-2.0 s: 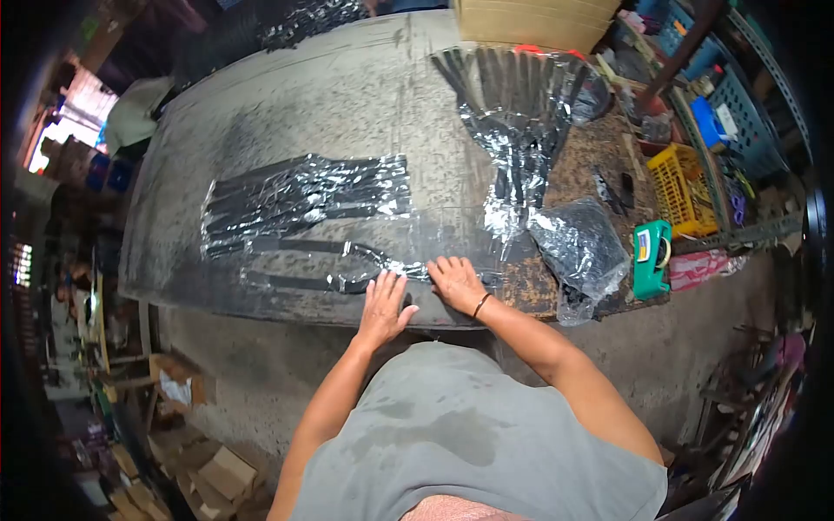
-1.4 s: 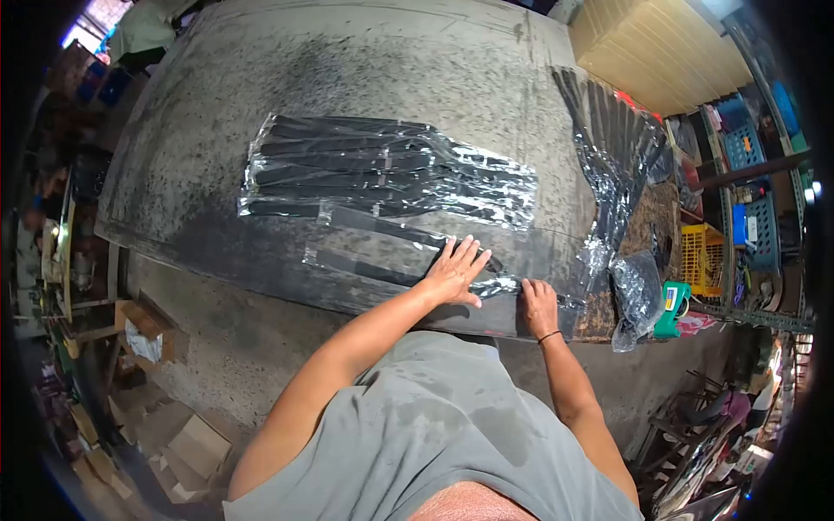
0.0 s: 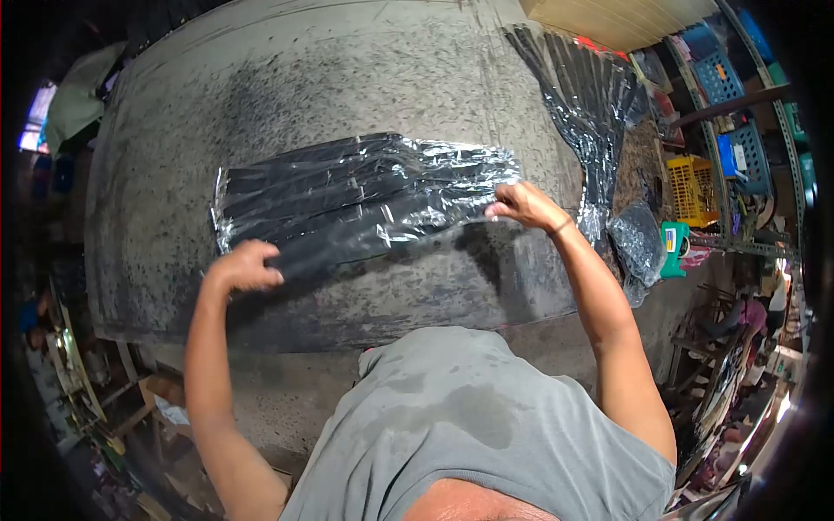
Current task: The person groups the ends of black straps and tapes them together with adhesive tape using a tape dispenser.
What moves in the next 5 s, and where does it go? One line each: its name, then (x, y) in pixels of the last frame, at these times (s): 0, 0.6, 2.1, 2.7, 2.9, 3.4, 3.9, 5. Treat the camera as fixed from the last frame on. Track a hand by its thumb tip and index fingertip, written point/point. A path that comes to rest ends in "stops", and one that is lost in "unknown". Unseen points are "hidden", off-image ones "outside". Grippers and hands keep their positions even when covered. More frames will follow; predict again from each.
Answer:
bundle of plastic-wrapped black straps: (371, 180) (368, 195) (338, 210) (328, 205) (356, 207) (553, 251) (684, 377) (698, 405)
left hand: (276, 280)/(275, 269) (424, 220)/(423, 220) (400, 204)/(406, 200) (378, 234)/(386, 230) (389, 239)/(407, 228) (623, 426)/(641, 371) (704, 463)/(708, 429) (719, 406)/(716, 406)
right hand: (487, 213)/(503, 206) (450, 191)/(461, 182) (437, 235)/(416, 197) (403, 290)/(394, 261) (423, 304)/(413, 262) (621, 443)/(647, 399) (690, 457)/(707, 441) (713, 409)/(713, 410)

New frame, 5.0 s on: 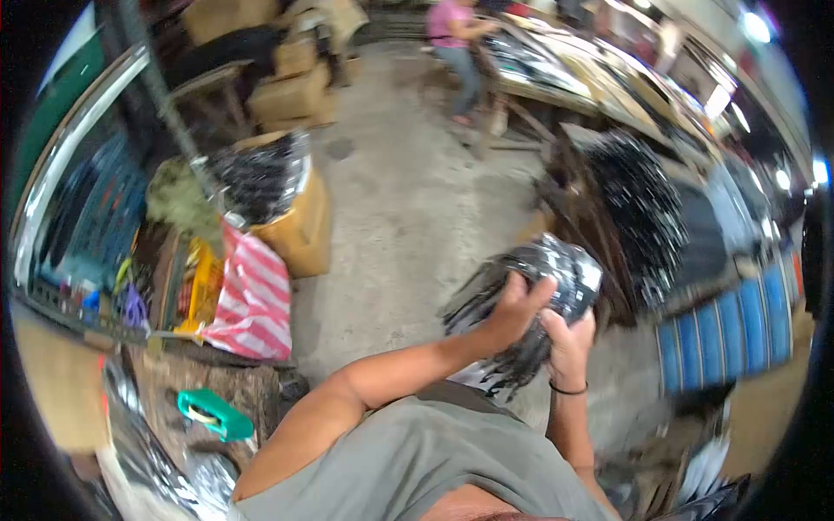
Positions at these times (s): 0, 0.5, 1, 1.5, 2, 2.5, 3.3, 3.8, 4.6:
bundle of plastic-wrapped black straps: (534, 297) (487, 129) (441, 70) (398, 26) (352, 21) (296, 25) (234, 123) (232, 159) (242, 187)
left hand: (548, 276)/(550, 263) (474, 116)/(483, 123) (428, 64)/(438, 69) (391, 56)/(397, 58) (379, 48)/(369, 46) (305, 65)/(293, 72) (246, 120)/(239, 132) (268, 144)/(262, 156) (299, 153)/(294, 164)
right hand: (546, 310)/(557, 284) (498, 127)/(492, 118) (448, 65)/(445, 64) (402, 19)/(397, 20) outside/(348, 3) outside/(308, 2) (215, 75)/(205, 90) (191, 127)/(191, 140) (194, 171)/(196, 185)

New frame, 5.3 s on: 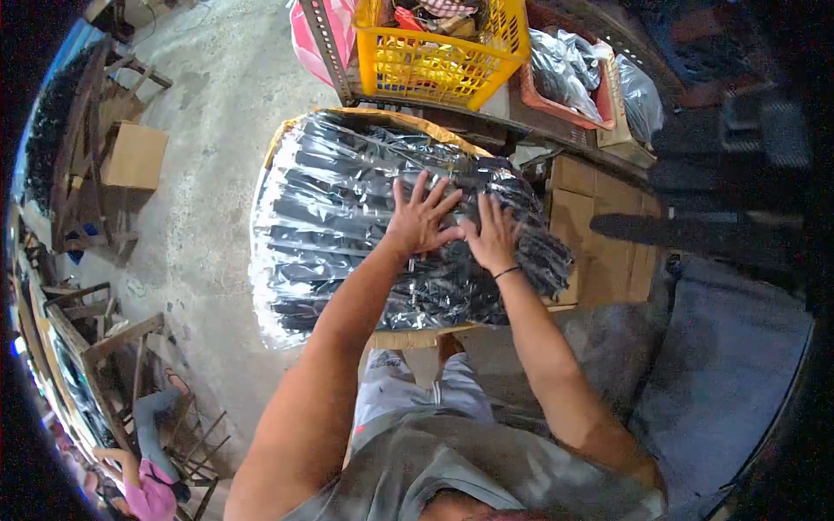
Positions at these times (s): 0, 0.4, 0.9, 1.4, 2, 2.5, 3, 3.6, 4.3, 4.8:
left hand: (462, 233)/(458, 191) (453, 237)/(452, 200) (453, 235)/(445, 198) (443, 226)/(435, 187) (352, 238)/(334, 206) (337, 318)/(326, 272) (327, 333)/(315, 284) (262, 342)/(242, 319) (240, 416)/(237, 402) (161, 373)/(165, 371)
right hand: (462, 223)/(484, 195) (449, 228)/(470, 203) (458, 227)/(479, 203) (437, 242)/(463, 218) (426, 242)/(455, 222) (420, 301)/(433, 267) (462, 404)/(479, 378) (443, 439)/(459, 422) (392, 419)/(403, 409) (239, 371)/(248, 353)

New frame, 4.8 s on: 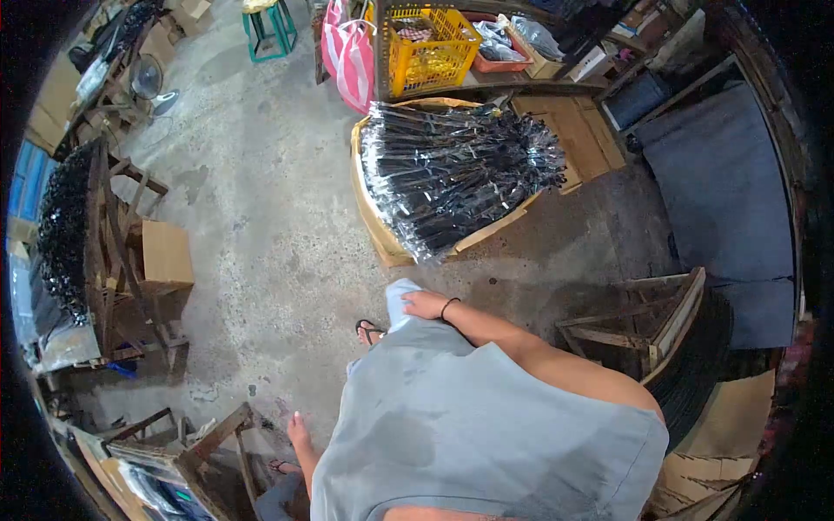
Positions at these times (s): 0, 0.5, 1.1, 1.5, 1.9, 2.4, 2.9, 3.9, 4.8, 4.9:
left hand: (299, 410)/(298, 413) (248, 300)/(244, 301) (226, 310)/(227, 318) (153, 182)/(152, 190) (170, 123)/(169, 130) (183, 94)/(183, 102) (212, 23)/(211, 27) outside outside outside
right hand: (405, 312)/(403, 298) (390, 267)/(391, 272) (288, 142)/(296, 144) (245, 125)/(253, 129) (257, 98)/(266, 102) (258, 30)/(266, 33) outside outside outside outside

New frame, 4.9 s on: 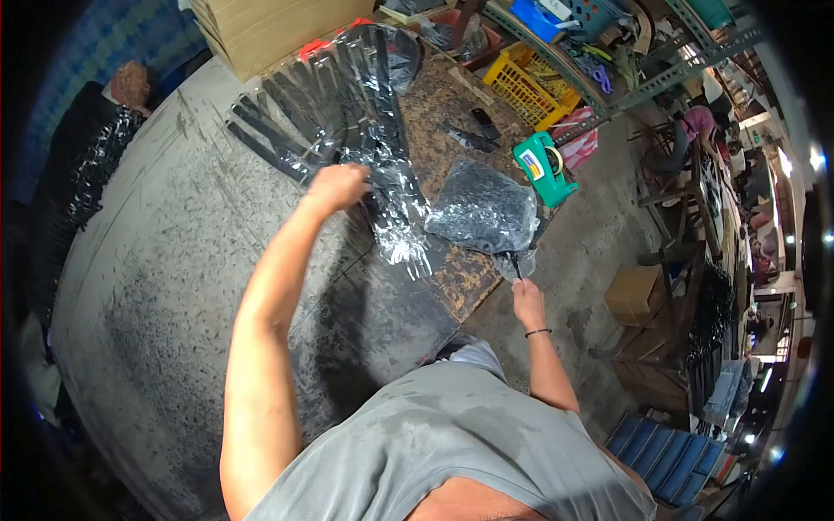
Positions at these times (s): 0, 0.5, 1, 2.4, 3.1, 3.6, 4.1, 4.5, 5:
black Y-shaped strap in clear sleeve: (326, 176) (241, 328) (318, 359) (291, 411) (270, 391) (270, 390) (277, 393) (278, 387) (279, 382)
small black plastic hanger hook: (516, 267) (519, 264) hidden (258, 361) (270, 352) (273, 353) (285, 353) (292, 350) (294, 349)
left hand: (365, 188)/(359, 180) (214, 338)/(211, 346) (265, 375)/(259, 368) (210, 381)/(207, 371) (165, 365)/(167, 363) (165, 365)/(166, 359) (166, 350)/(166, 340) (174, 330)/(177, 322) (180, 327)/(182, 319)
right hand: (518, 281)/(519, 287) (520, 267)/(516, 274) (358, 344)/(338, 324) (260, 389)/(253, 376) (276, 376)/(274, 377) (277, 378)/(273, 376) (286, 381)/(278, 378) (290, 376)/(283, 373) (292, 378)/(283, 373)

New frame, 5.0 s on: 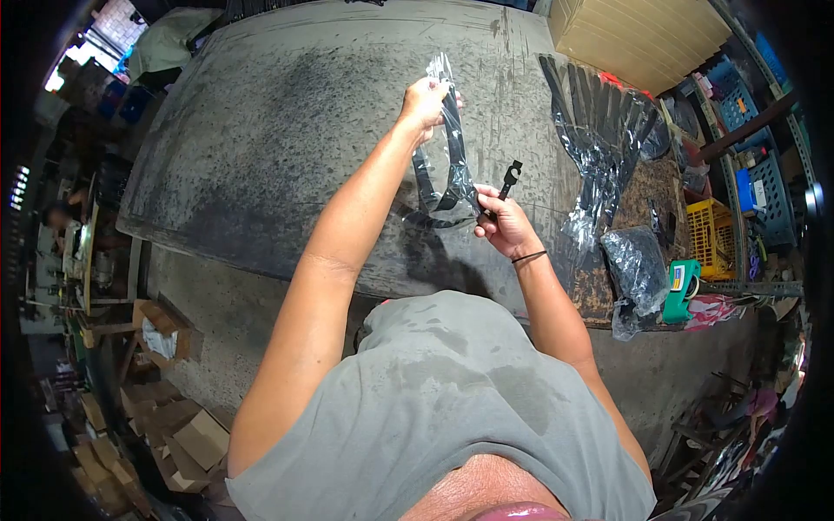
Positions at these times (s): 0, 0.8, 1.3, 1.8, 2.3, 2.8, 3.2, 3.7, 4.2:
black Y-shaped strap in clear sleeve: (459, 190) (463, 191) (470, 196) (470, 196) (456, 200) (452, 207) (476, 208) (475, 216) (466, 219)
small black plastic hanger hook: (509, 180) (514, 179) (520, 170) (515, 156) (517, 163) (559, 123) (560, 125) (543, 142) (529, 159)
left hand: (449, 84)/(451, 86) (447, 82)/(449, 85) (463, 81)/(467, 80) (477, 97)/(482, 99) (495, 144)/(502, 154) (515, 189)/(511, 191) (532, 154)/(542, 141) (495, 144)/(504, 153) (501, 158)/(506, 153)
right hand: (482, 194)/(471, 188) (485, 194)/(473, 186) (498, 175)/(487, 170) (487, 156)/(482, 160) (493, 161)/(486, 162) (528, 125)/(529, 128) (521, 137)/(515, 143) (559, 158)/(544, 160) (548, 177)/(551, 171)

